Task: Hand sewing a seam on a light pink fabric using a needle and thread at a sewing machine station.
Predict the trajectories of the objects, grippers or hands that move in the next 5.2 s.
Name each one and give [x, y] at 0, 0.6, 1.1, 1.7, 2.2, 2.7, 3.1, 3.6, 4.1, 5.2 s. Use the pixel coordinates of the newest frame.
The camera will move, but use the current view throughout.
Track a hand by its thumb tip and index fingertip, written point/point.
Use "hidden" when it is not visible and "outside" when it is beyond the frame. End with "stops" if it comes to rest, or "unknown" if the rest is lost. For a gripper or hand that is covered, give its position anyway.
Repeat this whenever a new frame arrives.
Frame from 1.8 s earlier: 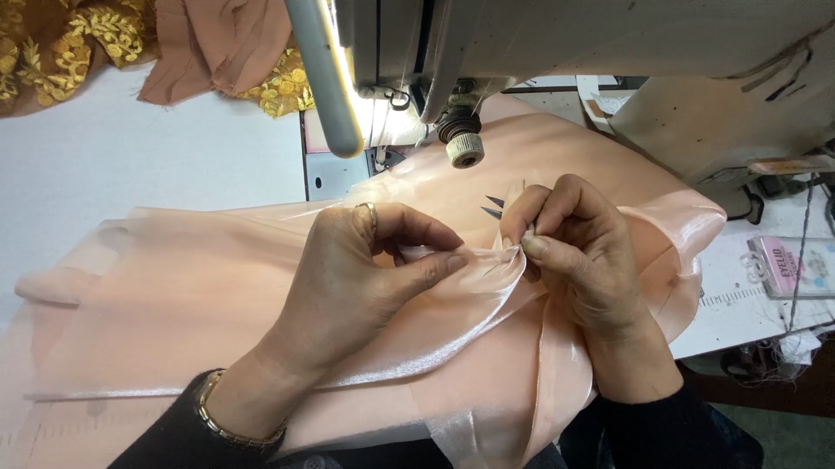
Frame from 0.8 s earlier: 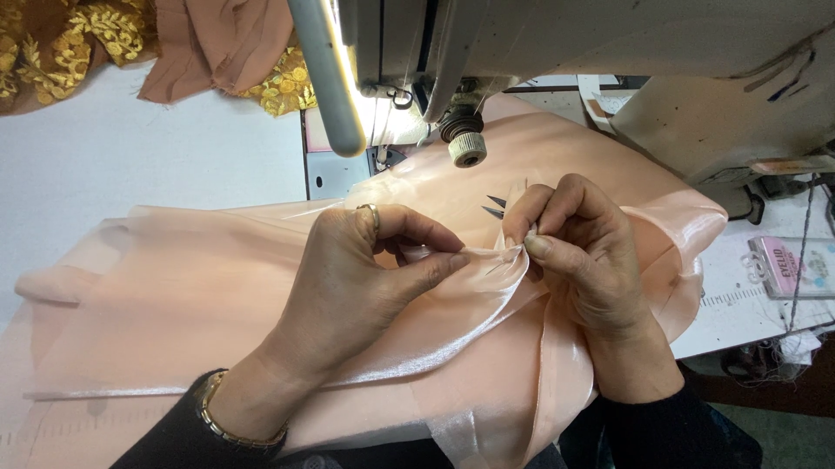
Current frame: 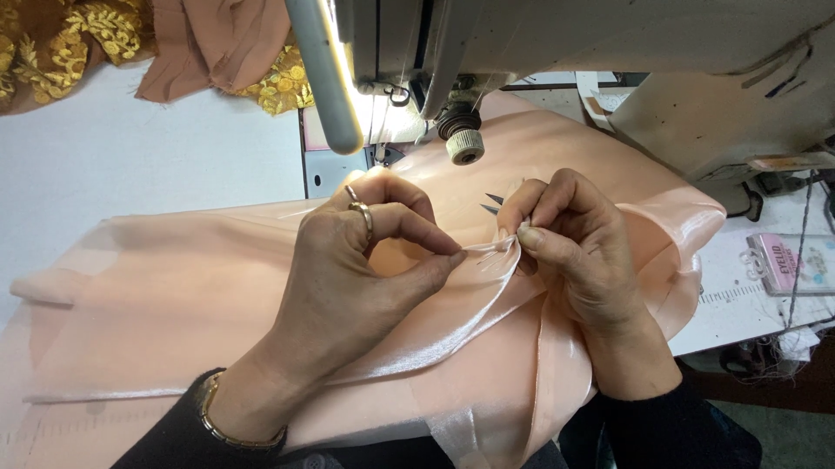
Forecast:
sewing needle with thread: [504, 241] [500, 238] [497, 239] [489, 237] [484, 237] [471, 238] [468, 238] [473, 237] stops
left hand: [463, 258]/[456, 255] [452, 258]/[445, 260] [459, 252]/[464, 242] [466, 251]/[451, 254] [448, 249]/[438, 252] [458, 248]/[446, 257] [461, 247]/[462, 246] [461, 245]/[435, 253] [453, 251]/[429, 257] [459, 249]/[457, 256]
right hand: [523, 230]/[545, 231] [519, 231]/[543, 231] [515, 230]/[537, 232] [505, 226]/[527, 233] [500, 224]/[521, 232] [485, 241]/[503, 244] [477, 245]/[499, 248] [488, 238]/[509, 246] [488, 235]/[512, 244] [496, 237]/[515, 243]

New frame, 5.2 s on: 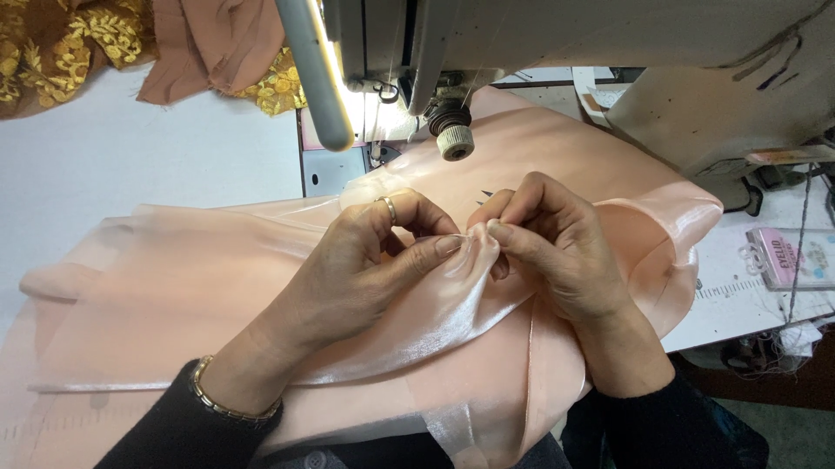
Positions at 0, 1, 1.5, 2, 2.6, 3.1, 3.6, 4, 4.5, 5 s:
sewing needle with thread: [476, 231] [452, 240] [482, 277] [578, 267] [640, 263] [653, 261] [659, 261] [675, 261] [700, 266] [723, 273]
left hand: [457, 240]/[456, 248] [447, 237]/[441, 249] [435, 252]/[431, 260] [418, 251]/[405, 263] [404, 243]/[401, 251] [399, 238]/[396, 250] [395, 239]/[392, 247] [391, 236]/[392, 245] [389, 235]/[390, 244] [389, 231]/[386, 240]
right hand: [493, 229]/[512, 235] [452, 249]/[454, 241] [504, 277]/[498, 271] [585, 275]/[587, 274] [647, 270]/[641, 279] [653, 268]/[651, 271] [659, 267]/[667, 273] [672, 270]/[683, 271] [698, 273]/[708, 278] [725, 274]/[733, 284]

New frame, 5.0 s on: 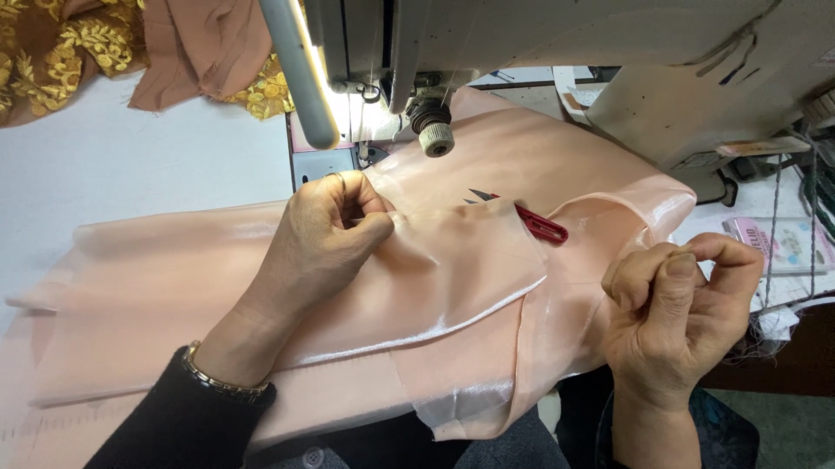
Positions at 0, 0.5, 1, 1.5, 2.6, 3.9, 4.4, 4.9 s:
sewing needle with thread: [680, 251] [644, 243] [649, 245] [666, 243] [493, 239] [448, 213] stops
left hand: [375, 224]/[372, 232] [373, 224]/[373, 232] [375, 227]/[373, 234] [374, 225]/[371, 233] [396, 239]/[390, 248] [383, 199]/[369, 222] [384, 222]/[384, 221] [364, 205]/[370, 218]
right hand: [682, 252]/[689, 261] [638, 252]/[658, 245] [640, 254]/[638, 249] [657, 250]/[650, 256] [501, 239]/[501, 247] [456, 210]/[458, 216] [456, 213]/[455, 219] [452, 213]/[451, 223]

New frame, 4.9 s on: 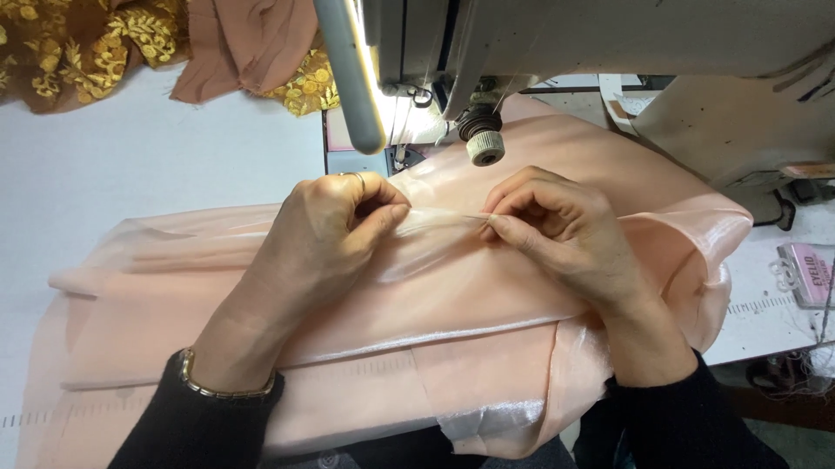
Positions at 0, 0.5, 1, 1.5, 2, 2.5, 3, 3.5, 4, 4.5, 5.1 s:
sewing needle with thread: [485, 219] [490, 210] [491, 223] [492, 224] [493, 226] [487, 237] stops
left hand: [398, 209]/[402, 223] [414, 209]/[406, 193] [419, 209]/[414, 196] [387, 172]/[371, 196] [245, 165]/[234, 94] [434, 208]/[433, 195] [426, 213]/[449, 208] [439, 216]/[437, 226] [409, 178]/[402, 194] [316, 137]/[321, 149] [249, 163]/[260, 98]
right hand: [490, 224]/[488, 234] [504, 211]/[512, 232] [498, 226]/[507, 241] [500, 228]/[509, 243] [499, 229]/[508, 244] [491, 237]/[498, 250] [488, 238]/[498, 253] [490, 238]/[499, 253] stops

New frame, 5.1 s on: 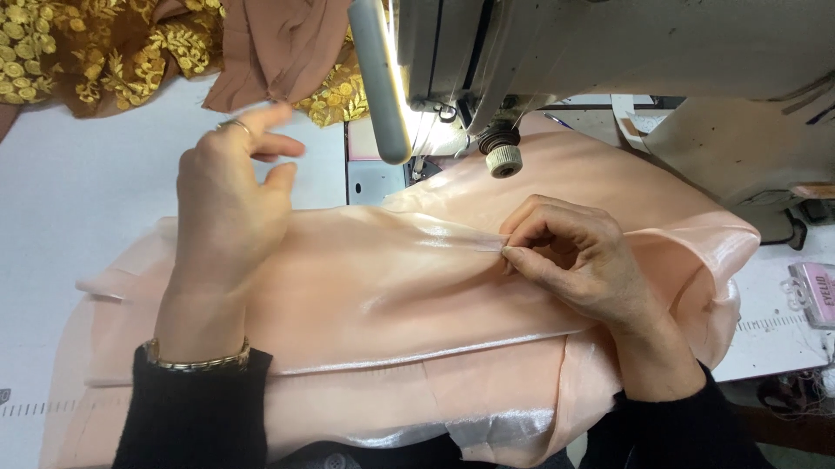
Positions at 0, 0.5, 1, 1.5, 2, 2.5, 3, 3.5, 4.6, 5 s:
left hand: [278, 169]/[291, 110] [274, 199]/[316, 155] [254, 164]/[269, 166] [432, 206]/[436, 207] [446, 235]/[444, 233] [447, 215]/[383, 243] [437, 217]/[425, 237] [443, 224]/[440, 224] [457, 224]/[450, 226] [453, 222]/[451, 216]
right hand: [504, 250]/[513, 260] [506, 248]/[515, 262] [505, 248]/[514, 262] [503, 254]/[511, 262] [508, 238]/[509, 244] stops

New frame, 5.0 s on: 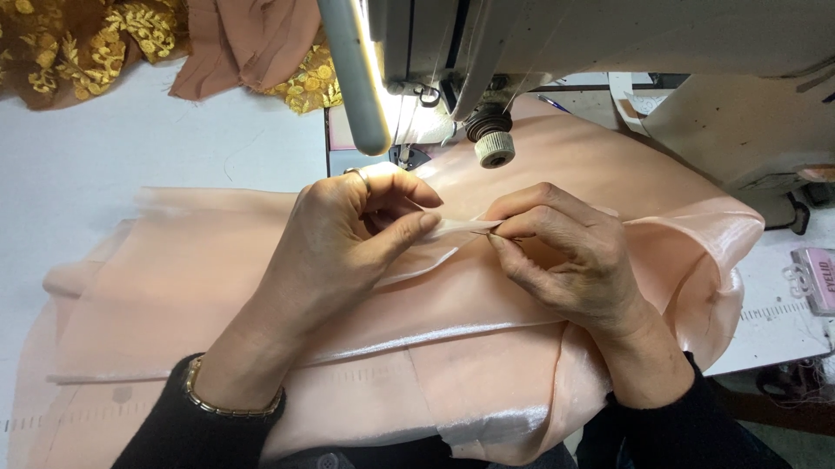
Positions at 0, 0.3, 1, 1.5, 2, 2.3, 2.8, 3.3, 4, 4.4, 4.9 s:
sewing needle with thread: [480, 233] [475, 244] [481, 245] [480, 245] [479, 245] [477, 245] [478, 247] [471, 252] stops
left hand: [438, 219]/[436, 213] [422, 223]/[431, 225] [441, 234]/[440, 227] [437, 235]/[425, 236] [424, 240]/[438, 235] [429, 241]/[436, 236] [414, 243]/[439, 241] [440, 239]/[440, 246] [436, 238]/[438, 242] [431, 232]/[437, 238] [431, 234]/[439, 232]
right hand: [493, 234]/[501, 239] [485, 244]/[491, 247] [493, 243]/[498, 251] [492, 244]/[497, 252] [494, 242]/[502, 251] [491, 244]/[497, 252] [490, 247]/[498, 253] [486, 251]/[488, 254] [486, 249]/[490, 254] stops

